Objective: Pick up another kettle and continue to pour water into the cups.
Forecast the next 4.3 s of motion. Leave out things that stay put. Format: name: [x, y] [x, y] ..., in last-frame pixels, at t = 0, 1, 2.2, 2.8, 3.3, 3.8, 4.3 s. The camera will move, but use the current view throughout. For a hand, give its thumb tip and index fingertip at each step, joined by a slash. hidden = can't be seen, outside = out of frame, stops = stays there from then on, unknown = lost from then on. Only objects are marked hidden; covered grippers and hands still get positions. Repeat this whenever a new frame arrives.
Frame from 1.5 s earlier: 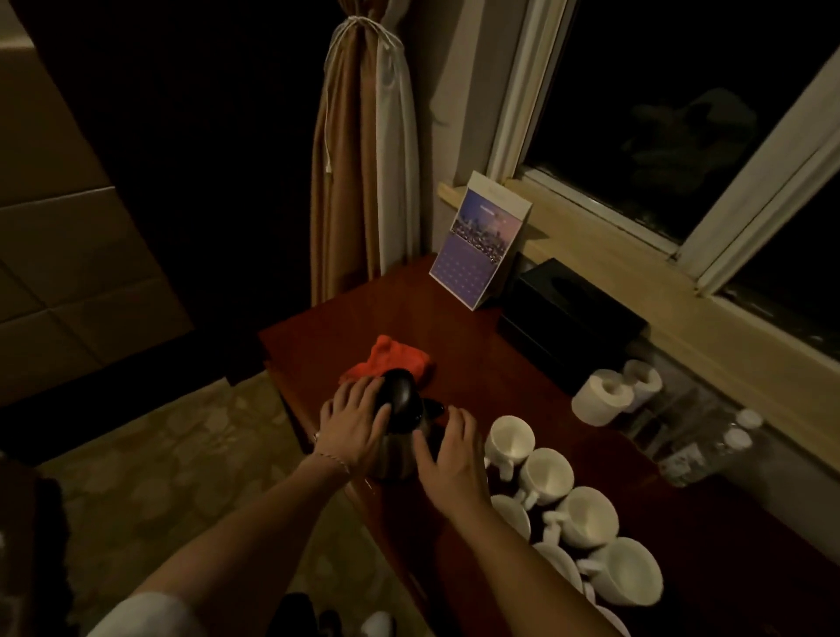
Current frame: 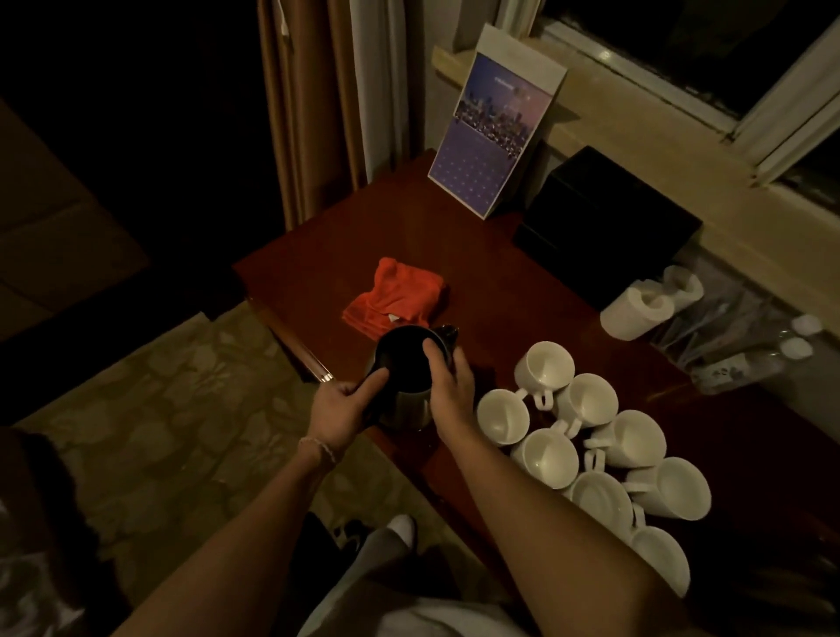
steel kettle with black lid: [406, 377] [442, 512] [472, 521] [487, 509] [480, 513] stops
left hand: [387, 372]/[355, 413] [399, 468]/[385, 545] [442, 472]/[419, 544] [456, 461]/[424, 532] [446, 459]/[421, 527] [446, 460]/[419, 528] [448, 456]/[420, 519]
right hand: [430, 343]/[449, 335] [453, 425]/[453, 420] [485, 438]/[478, 425] [497, 431]/[486, 417] [489, 429]/[483, 425] [490, 433]/[481, 428] [492, 431]/[478, 421]

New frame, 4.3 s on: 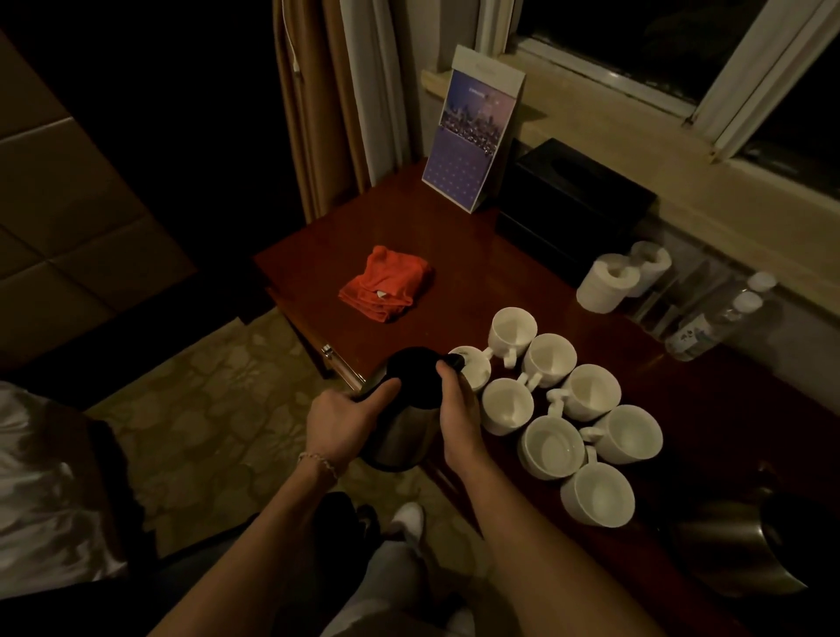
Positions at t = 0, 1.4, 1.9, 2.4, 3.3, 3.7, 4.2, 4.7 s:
steel kettle with black lid: [404, 408] [405, 406] [405, 407] [405, 412] [407, 378] [397, 329] [434, 279] [448, 281]
left hand: [396, 377]/[370, 425] [399, 374]/[370, 420] [400, 373]/[371, 420] [400, 378]/[373, 424] [381, 366]/[356, 422] [372, 312]/[335, 356] [420, 252]/[385, 286] [436, 256]/[402, 283]
right hand: [438, 363]/[434, 362] [438, 360]/[430, 362] [439, 362]/[433, 363] [436, 367]/[428, 369] [430, 336]/[431, 331] [424, 291]/[430, 291] [467, 251]/[474, 255] [484, 264]/[495, 275]

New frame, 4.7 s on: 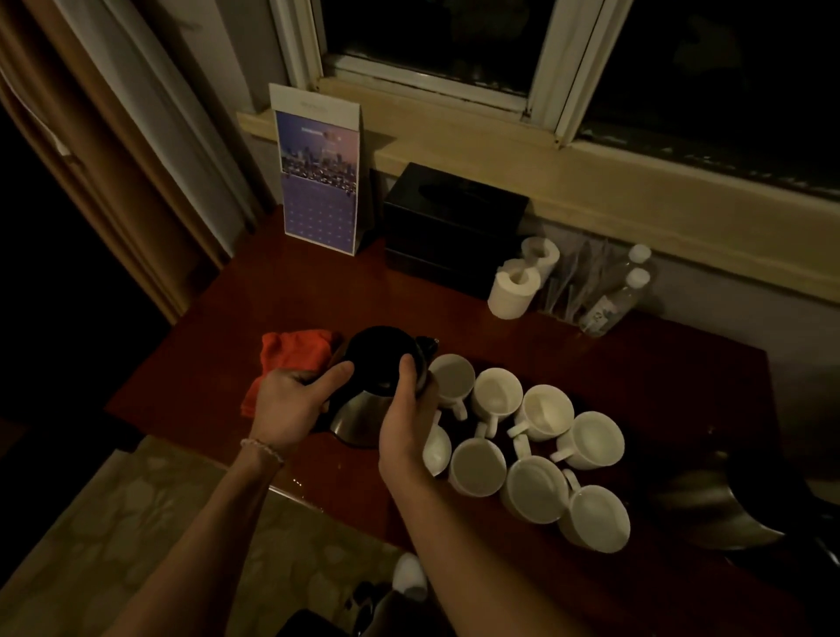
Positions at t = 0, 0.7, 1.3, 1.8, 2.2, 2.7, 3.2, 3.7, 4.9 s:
left hand: [350, 364]/[323, 412] [356, 363]/[324, 403] [371, 357]/[330, 388] [374, 353]/[331, 386] [376, 355]/[330, 388] [374, 353]/[329, 385] stops
right hand: [408, 353]/[421, 352] [408, 371]/[424, 369] [414, 370]/[422, 374] [419, 370]/[427, 373] [414, 371]/[420, 380] [414, 371]/[417, 377] stops

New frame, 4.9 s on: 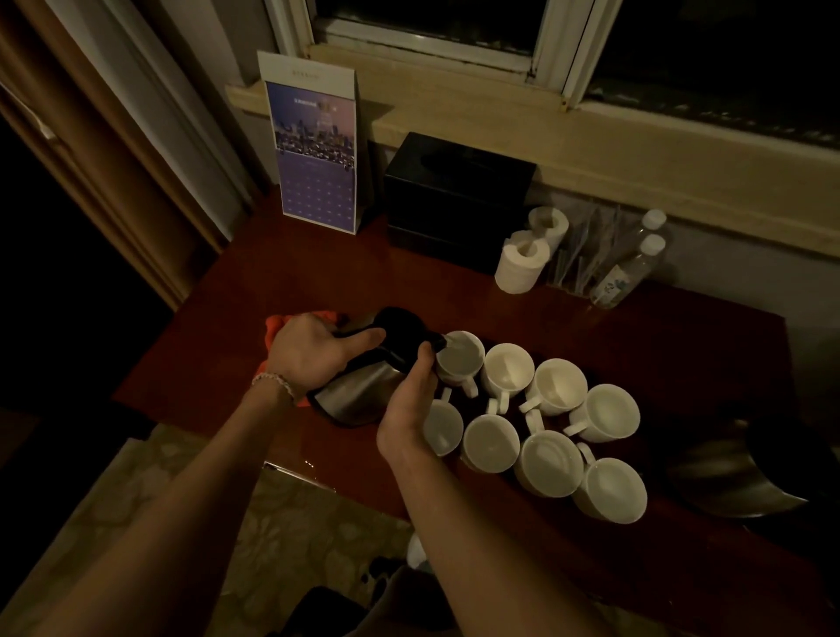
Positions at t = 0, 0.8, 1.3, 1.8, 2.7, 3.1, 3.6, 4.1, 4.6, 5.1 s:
steel kettle with black lid: [371, 368] [388, 363] [417, 363] [436, 351] [439, 353] [434, 360] [431, 364] [426, 365] stops
left hand: [379, 326]/[335, 362] [367, 333]/[328, 375] [411, 325]/[371, 374] [440, 312]/[392, 351] [454, 310]/[402, 345] [452, 320]/[400, 352] [459, 325]/[396, 358] [446, 323]/[394, 358] [443, 317]/[389, 352] [462, 323]/[392, 354]
right hand: [420, 344]/[420, 353] [426, 336]/[437, 337] [464, 336]/[463, 337] [485, 330]/[482, 340] [494, 339]/[484, 347] [491, 345]/[479, 354] [490, 347]/[477, 355] [484, 346]/[470, 353] [479, 340]/[458, 348] [485, 344]/[461, 350]

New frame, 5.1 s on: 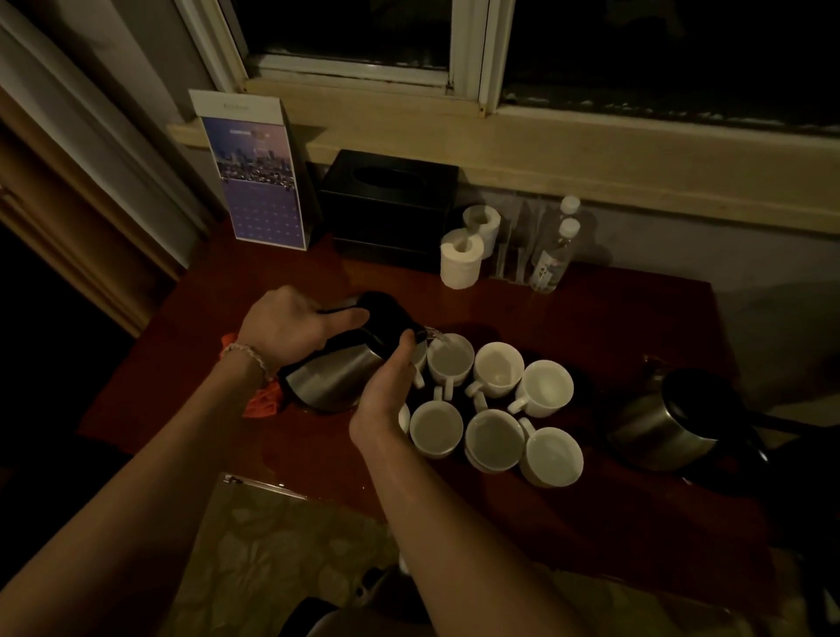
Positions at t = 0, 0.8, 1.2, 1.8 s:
left hand: [372, 311]/[316, 347] [370, 306]/[319, 342] [371, 308]/[323, 345] [347, 310]/[302, 354]

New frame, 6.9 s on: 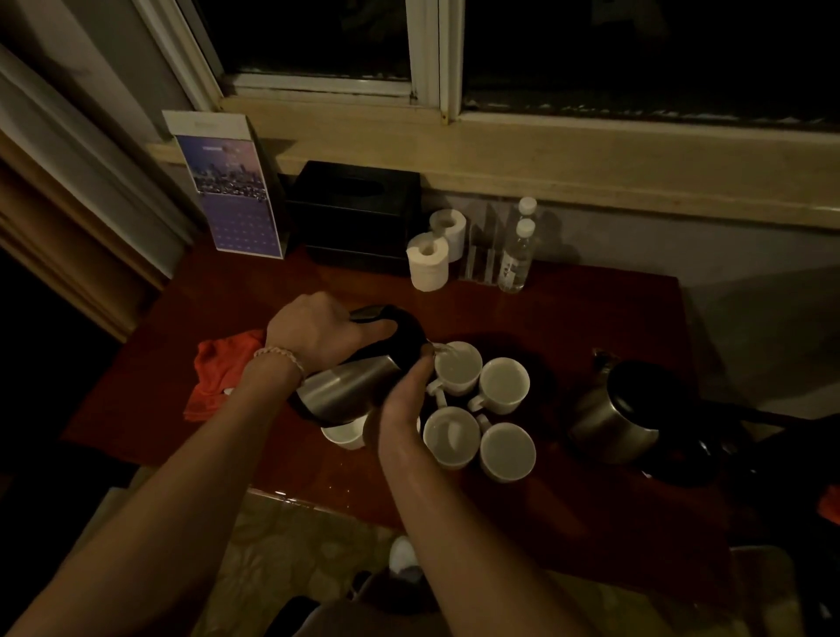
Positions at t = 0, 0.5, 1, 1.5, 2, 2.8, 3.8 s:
steel kettle with black lid: [362, 366] [364, 364] [365, 355] [315, 338] [287, 342] [587, 496] [616, 543]
left hand: [391, 319]/[333, 345] [393, 316]/[336, 346] [367, 313]/[323, 356] [286, 302]/[259, 357] [251, 316]/[240, 377] [577, 489]/[584, 575] [629, 555]/[646, 625]

